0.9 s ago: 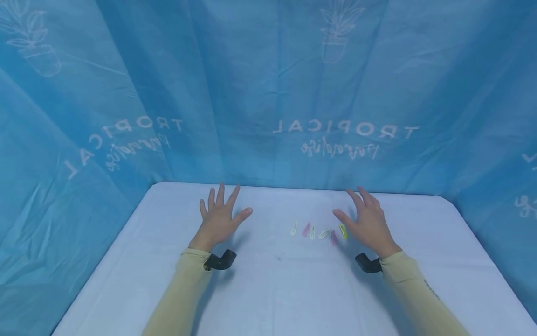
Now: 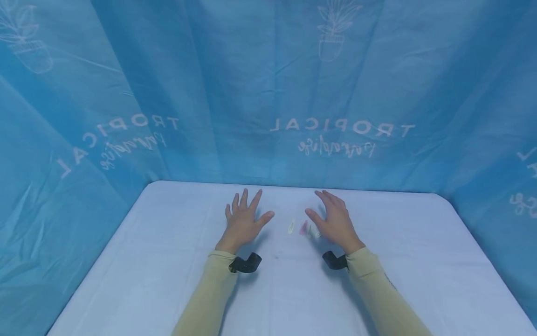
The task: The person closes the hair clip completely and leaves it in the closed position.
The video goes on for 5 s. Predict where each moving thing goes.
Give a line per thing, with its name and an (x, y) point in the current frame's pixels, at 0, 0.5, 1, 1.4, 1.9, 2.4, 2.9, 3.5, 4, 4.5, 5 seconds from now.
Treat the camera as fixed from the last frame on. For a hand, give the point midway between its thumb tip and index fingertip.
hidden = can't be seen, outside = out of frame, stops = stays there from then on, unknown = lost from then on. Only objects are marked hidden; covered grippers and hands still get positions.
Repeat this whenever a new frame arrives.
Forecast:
pale yellow hair clip: (291, 227) (291, 227) (291, 227) (291, 227) (291, 225) (290, 226) (289, 225) (286, 225) (285, 223) (286, 219) (285, 217)
left hand: (267, 203) (279, 210) (285, 221) (289, 226) (289, 228) (289, 230) (289, 229) (284, 225) (282, 222) (281, 217) (281, 214)
right hand: (313, 202) (304, 209) (296, 215) (293, 219) (295, 221) (296, 222) (294, 220) stops

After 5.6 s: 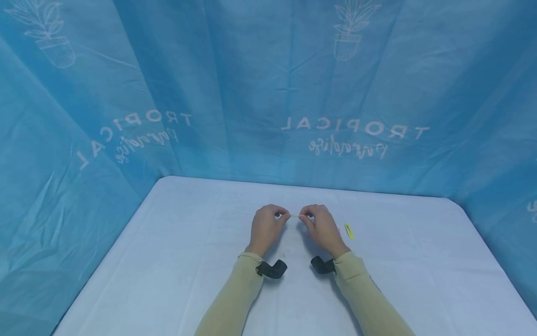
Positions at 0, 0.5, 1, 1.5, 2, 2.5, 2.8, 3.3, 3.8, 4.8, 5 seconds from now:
pale yellow hair clip: (294, 216) (296, 217) (296, 217) (296, 216) (297, 217) (297, 218) (297, 220) (297, 224) (292, 226) (285, 229) (283, 229)
left hand: (289, 214) (289, 215) (291, 216) (291, 217) (292, 218) (293, 221) (295, 225) (295, 230) (291, 234) (284, 238) (283, 238)
right hand: (301, 217) (302, 217) (303, 217) (303, 217) (304, 217) (303, 215) (304, 215) (301, 216) (295, 218) (287, 221) (287, 222)

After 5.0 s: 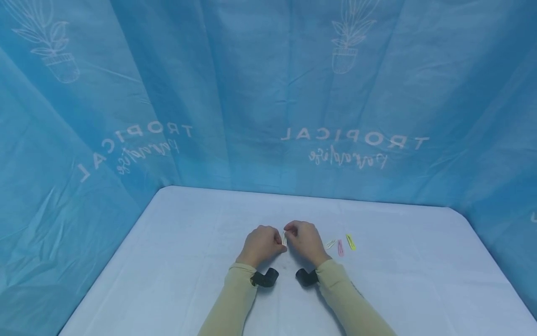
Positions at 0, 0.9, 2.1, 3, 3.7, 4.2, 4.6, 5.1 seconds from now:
left hand: (284, 248) (282, 248) (288, 237) (300, 241) (306, 243) (306, 246) (305, 246) (303, 243)
right hand: (287, 232) (285, 236) (311, 218) (317, 227) (317, 233) (314, 235) (311, 233) (309, 230)

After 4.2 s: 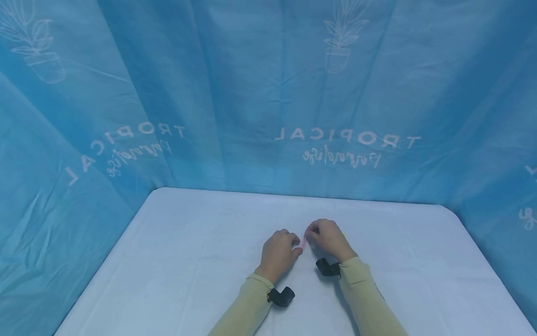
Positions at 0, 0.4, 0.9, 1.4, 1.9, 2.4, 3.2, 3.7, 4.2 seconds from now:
pink hair clip: (304, 242) (300, 241) (297, 236) (297, 233) (297, 234) (297, 235) (294, 235) stops
left hand: (301, 246) (300, 246) (298, 243) (295, 241) (294, 241) (295, 240) (289, 236) stops
right hand: (309, 235) (306, 233) (304, 230) (302, 227) (301, 227) (302, 228) (302, 234) stops

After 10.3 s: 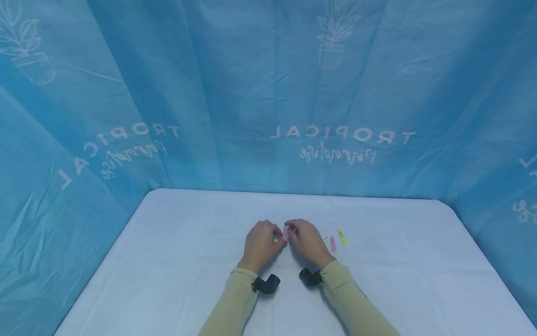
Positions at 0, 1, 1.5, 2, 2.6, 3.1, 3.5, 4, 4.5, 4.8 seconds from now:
left hand: (284, 238) (282, 239) (281, 239) (281, 239) (284, 236) (296, 236) (309, 239) (312, 243) stops
right hand: (289, 228) (287, 235) (287, 236) (290, 231) (307, 219) (319, 221) (315, 229) stops

